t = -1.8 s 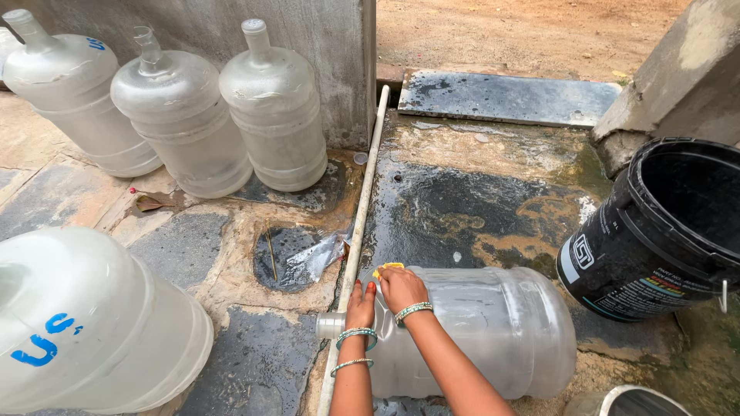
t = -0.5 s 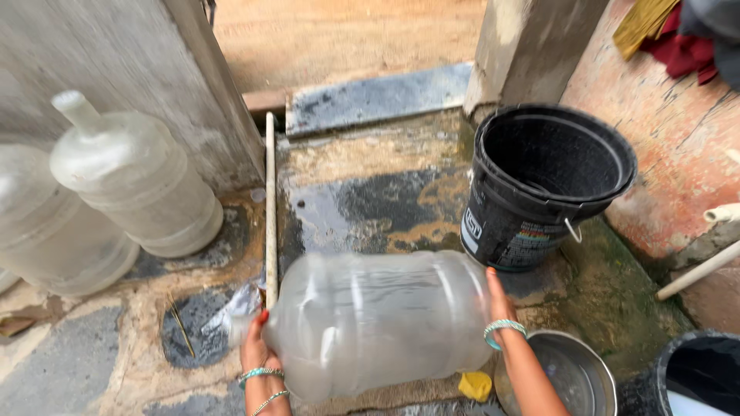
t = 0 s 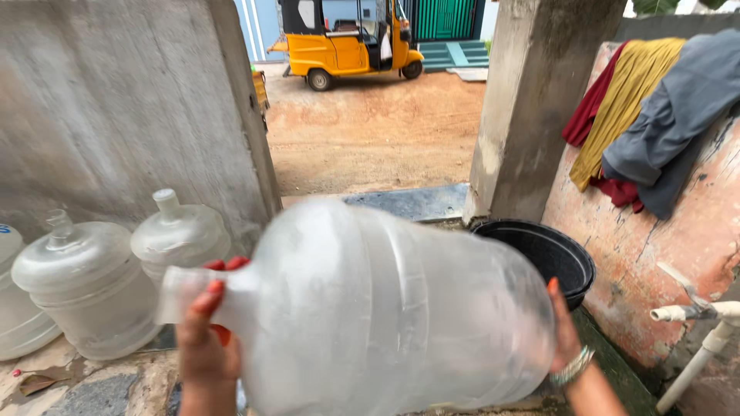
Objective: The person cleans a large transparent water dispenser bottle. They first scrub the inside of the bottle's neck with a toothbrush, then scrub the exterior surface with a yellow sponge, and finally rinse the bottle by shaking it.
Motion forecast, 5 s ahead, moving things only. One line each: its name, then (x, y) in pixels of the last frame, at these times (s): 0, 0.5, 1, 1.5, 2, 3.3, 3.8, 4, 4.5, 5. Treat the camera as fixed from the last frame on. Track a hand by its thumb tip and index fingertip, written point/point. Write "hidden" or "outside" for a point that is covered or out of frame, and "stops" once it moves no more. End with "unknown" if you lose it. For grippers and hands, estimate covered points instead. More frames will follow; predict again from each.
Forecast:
large transparent water bottle: (382, 314) (382, 311) (369, 350) (368, 388) (347, 298) (371, 307) (322, 269) (324, 294) (353, 311) (380, 368)
left hand: (213, 298)/(216, 271) (253, 348)/(256, 341) (241, 352)/(242, 344) (244, 359)/(241, 347) (162, 303)/(168, 279) (235, 323)/(237, 320) (181, 324)/(182, 316) (182, 324)/(184, 320) (203, 318)/(206, 315) (245, 342)/(249, 341)
right hand: (555, 281)/(502, 285) (563, 274)/(524, 261) (541, 312)/(522, 303) (489, 355)/(481, 375) (543, 245)/(499, 252) (518, 285)/(513, 273) (628, 253)/(533, 263) (601, 267)/(529, 244) (528, 287)/(509, 281) (484, 312)/(499, 334)

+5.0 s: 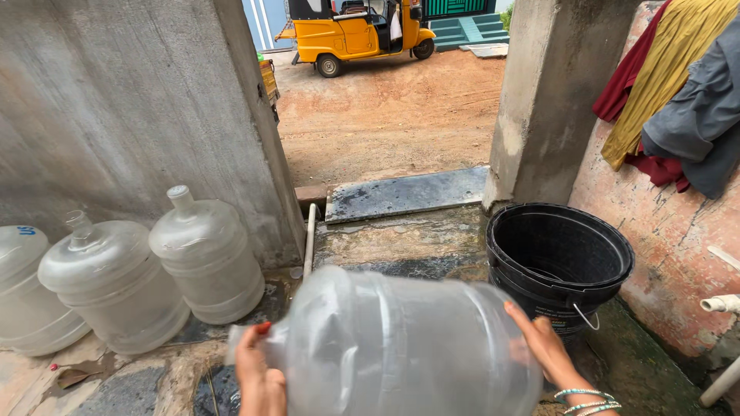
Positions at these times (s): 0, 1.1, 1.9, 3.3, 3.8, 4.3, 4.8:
large transparent water bottle: (399, 352) (404, 309) (420, 366) (441, 241) (437, 303) (439, 225) (434, 318)
left hand: (262, 321)/(265, 321) (250, 308)/(252, 306) (270, 314)/(259, 321) (244, 301)/(249, 291) (272, 301)/(283, 328) (224, 300)/(231, 296) (250, 313)/(271, 344)
right hand: (509, 301)/(523, 323) (553, 297)/(547, 299) (522, 327)/(536, 368) (646, 277)/(620, 244) (593, 276)/(563, 276) (640, 301)/(605, 259) (588, 288)/(565, 285)

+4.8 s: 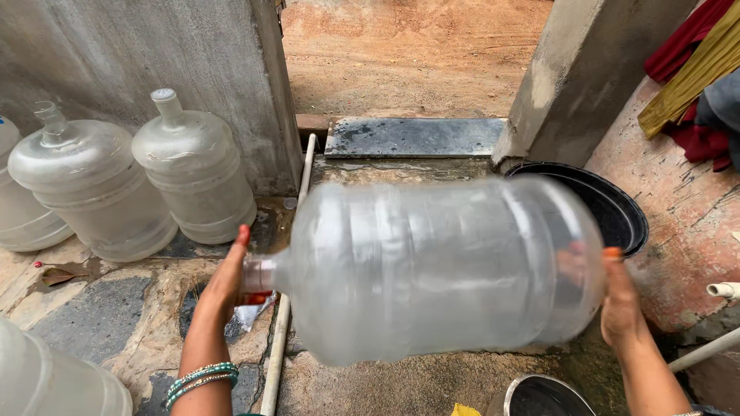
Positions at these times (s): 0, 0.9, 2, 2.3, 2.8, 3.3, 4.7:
large transparent water bottle: (437, 266) (464, 214) (448, 252) (436, 291) (483, 202) (438, 300) (504, 209)
left hand: (240, 237)/(261, 271) (241, 220)/(259, 232) (271, 230)/(288, 261) (289, 248)/(288, 267) (215, 216)/(218, 217) (290, 260)/(287, 271) (222, 213)/(226, 212)
right hand: (613, 255)/(581, 249) (675, 257)/(631, 220) (630, 245)/(585, 242) (546, 257)/(554, 274) (625, 228)/(596, 225) (555, 259)/(558, 276) (707, 275)/(679, 217)

